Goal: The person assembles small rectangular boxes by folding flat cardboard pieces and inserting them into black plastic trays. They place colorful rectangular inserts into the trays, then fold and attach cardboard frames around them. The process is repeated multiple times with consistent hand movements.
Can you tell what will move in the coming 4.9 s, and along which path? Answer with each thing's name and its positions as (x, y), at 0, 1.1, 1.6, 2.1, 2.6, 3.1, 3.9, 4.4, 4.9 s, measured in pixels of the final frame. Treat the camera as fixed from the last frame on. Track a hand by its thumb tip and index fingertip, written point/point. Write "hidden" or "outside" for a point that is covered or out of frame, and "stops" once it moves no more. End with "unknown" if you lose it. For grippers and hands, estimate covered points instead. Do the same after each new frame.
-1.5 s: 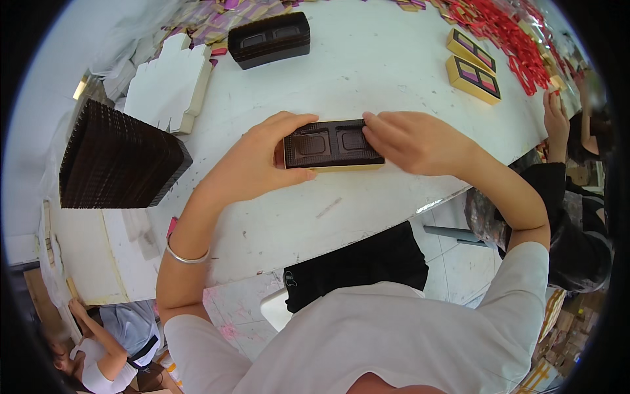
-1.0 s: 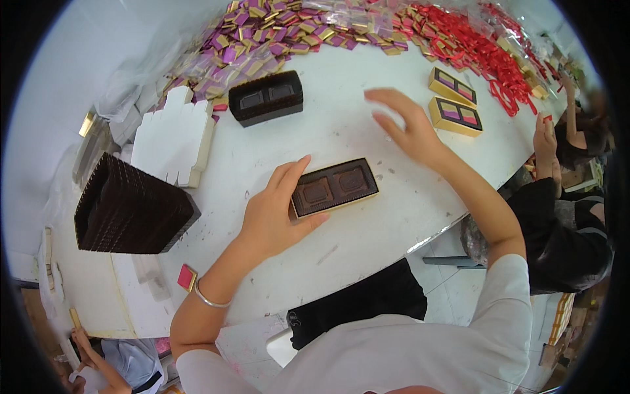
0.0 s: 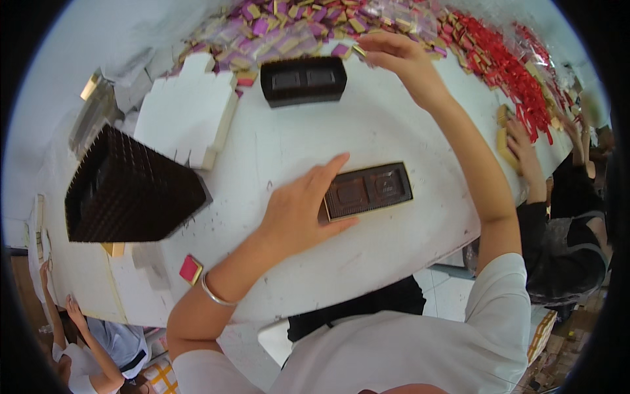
gold cardboard box: (369, 207) (355, 195) (357, 199) (357, 197) (364, 196) (355, 190) (519, 129) stops
dark plastic tray: (367, 190) (359, 171) (356, 179) (353, 180) (361, 177) (355, 168) (523, 124) stops
pink and gold chocolate square: (359, 51) (386, 168) (377, 176) (481, 100) stops
purple and gold chocolate square: hidden (399, 60) (399, 60) (394, 53) (384, 120) (347, 192) (465, 92) stops
gold cardboard box: (113, 248) (113, 248) (113, 248) (113, 248) (113, 248) (113, 248) (113, 248) (108, 220) (285, 266)
left hand: (349, 222)/(343, 155) (354, 218)/(349, 156) (352, 219)/(348, 156) (348, 220)/(345, 157) (351, 219)/(343, 148) (355, 213)/(348, 143) outside (121, 237)/(117, 236) (312, 294)/(311, 277)
right hand: (370, 59)/(358, 42) (392, 196)/(396, 175) (389, 194)/(384, 190) (395, 60)/(395, 44) (392, 125)/(381, 109) (356, 193)/(355, 188) (390, 107)/(384, 85) (324, 104)/(320, 77) (304, 84)/(302, 83)

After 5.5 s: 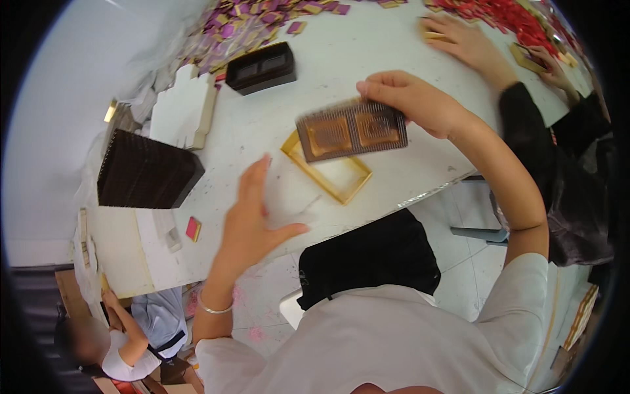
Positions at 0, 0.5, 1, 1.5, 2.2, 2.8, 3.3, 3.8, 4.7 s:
gold cardboard box: (328, 169) (326, 170) (343, 165) (338, 164) (338, 159) (334, 149) (324, 158) (314, 161) (330, 141)
dark plastic tray: (351, 130) (363, 147) (349, 146) (349, 151) (348, 149) (352, 144) (348, 143) (334, 150) (346, 145)
purple and gold chocolate square: hidden hidden hidden hidden hidden (348, 42) (325, 145) stops
left hand: (304, 230)/(265, 157) (316, 188)/(313, 132) (331, 174)/(321, 128) (325, 177)/(317, 125) (330, 179)/(315, 123) (325, 172)/(310, 121) stops
right hand: (353, 90)/(364, 110) (372, 157)/(358, 128) (347, 120)/(346, 116) (384, 160)/(367, 131) (378, 53)/(370, 33) (350, 28)/(341, 28) (336, 149)/(327, 139) (321, 172)/(324, 142) (427, 10)/(432, 5)

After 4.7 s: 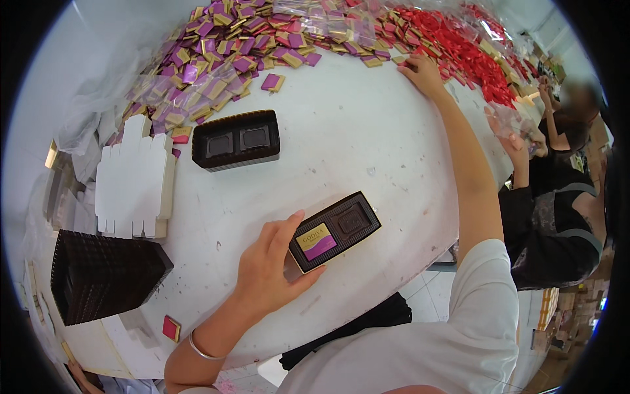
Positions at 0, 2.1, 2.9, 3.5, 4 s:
gold cardboard box: (338, 248) (536, 150) (536, 150) (536, 150) hidden
dark plastic tray: (333, 231) (440, 130) (440, 130) hidden hidden
pink and gold chocolate square: (406, 63) (451, 137) hidden hidden hidden
gold cardboard box: hidden (86, 322) (290, 235) (297, 252) (306, 270)
dark plastic tray: hidden (229, 141) (330, 209) (311, 236) (306, 249)
left hand: (318, 267)/(301, 210) (102, 329)/(93, 326) (286, 256)/(250, 195) (285, 268)/(263, 219) (292, 278)/(281, 223)
right hand: (402, 64)/(407, 59) (270, 153)/(268, 143) (329, 190)/(343, 175) (362, 225)/(336, 214) (358, 257)/(336, 245)

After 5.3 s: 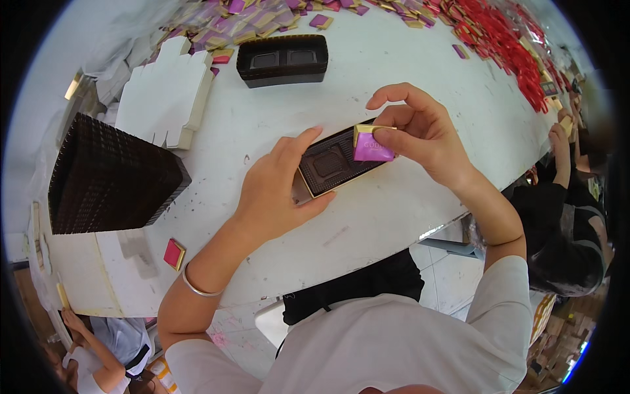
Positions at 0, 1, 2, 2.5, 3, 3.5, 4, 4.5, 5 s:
gold cardboard box: (345, 180) (332, 181) (356, 171) (359, 170) (353, 177) (382, 144) (484, 101) stops
dark plastic tray: (341, 160) (340, 158) (359, 151) (355, 152) (351, 157) (382, 127) (487, 93) hidden hidden
purple and gold chocolate square: (374, 143) (319, 167) (330, 163) (330, 163) (330, 163) (362, 126) hidden hidden hidden
pink and gold chocolate square: hidden hidden hidden (386, 139) (365, 151) (402, 124) hidden hidden hidden
pink and gold chocolate square: (174, 254) (174, 254) (174, 254) (174, 254) (174, 254) (174, 254) (174, 254) (174, 254) (248, 139)
left hand: (324, 194)/(316, 127) (320, 194)/(304, 122) (314, 202)/(309, 137) (322, 192)/(320, 129) (324, 190)/(322, 128) (329, 194)/(322, 127) outside (193, 298)/(173, 280) (252, 165)/(244, 145)
right hand: (378, 135)/(373, 123) (330, 179)/(325, 174) (460, 33)/(465, 36) (397, 121)/(389, 113) (374, 156)/(375, 139) (408, 145)/(412, 120) (410, 78)/(414, 52) (310, 72)/(303, 54) (316, 70)/(311, 54)

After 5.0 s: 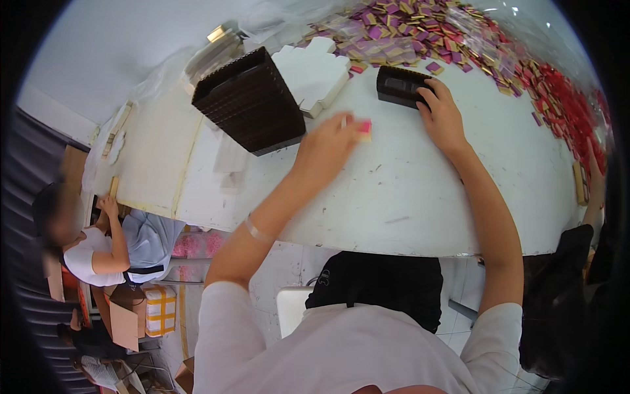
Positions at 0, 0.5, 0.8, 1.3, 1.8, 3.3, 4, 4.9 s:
stack of flat white box blanks: (312, 75) (312, 75) (312, 75) (312, 75) (312, 75) (347, 38) (448, 182) (442, 169)
white and gold cardboard box blank: hidden hidden hidden hidden hidden hidden (443, 180) (432, 198)
left hand: (357, 148)/(358, 132) (389, 215)/(389, 196) (390, 210)/(388, 191) (386, 206)/(384, 191) (300, 185)/(297, 182) (276, 201)/(272, 190) (401, 233)/(414, 214) (407, 233)/(416, 216)
right hand: (422, 104)/(422, 90) (436, 101)/(433, 87) (431, 98)/(429, 84) (428, 100)/(426, 86) (423, 102)/(423, 90) (394, 53)/(382, 42) (440, 243)/(449, 219) (447, 243)/(450, 222)

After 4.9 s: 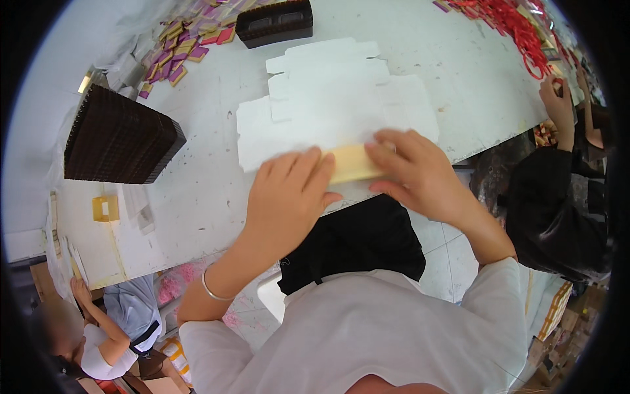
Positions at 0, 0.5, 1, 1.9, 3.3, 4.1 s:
white and gold cardboard box blank: (338, 133) (345, 148) (324, 140) (333, 138) (343, 174) (338, 151)
left hand: (327, 184)/(327, 162) (331, 163)/(318, 152) (292, 145)/(283, 82) (319, 125)/(330, 100) (291, 232)/(326, 184) (318, 176)/(320, 169)
right hand: (382, 174)/(374, 150) (376, 156)/(379, 153) (367, 220)/(352, 186) (358, 177)/(350, 167) (359, 207)/(375, 193) (371, 166)/(371, 159)

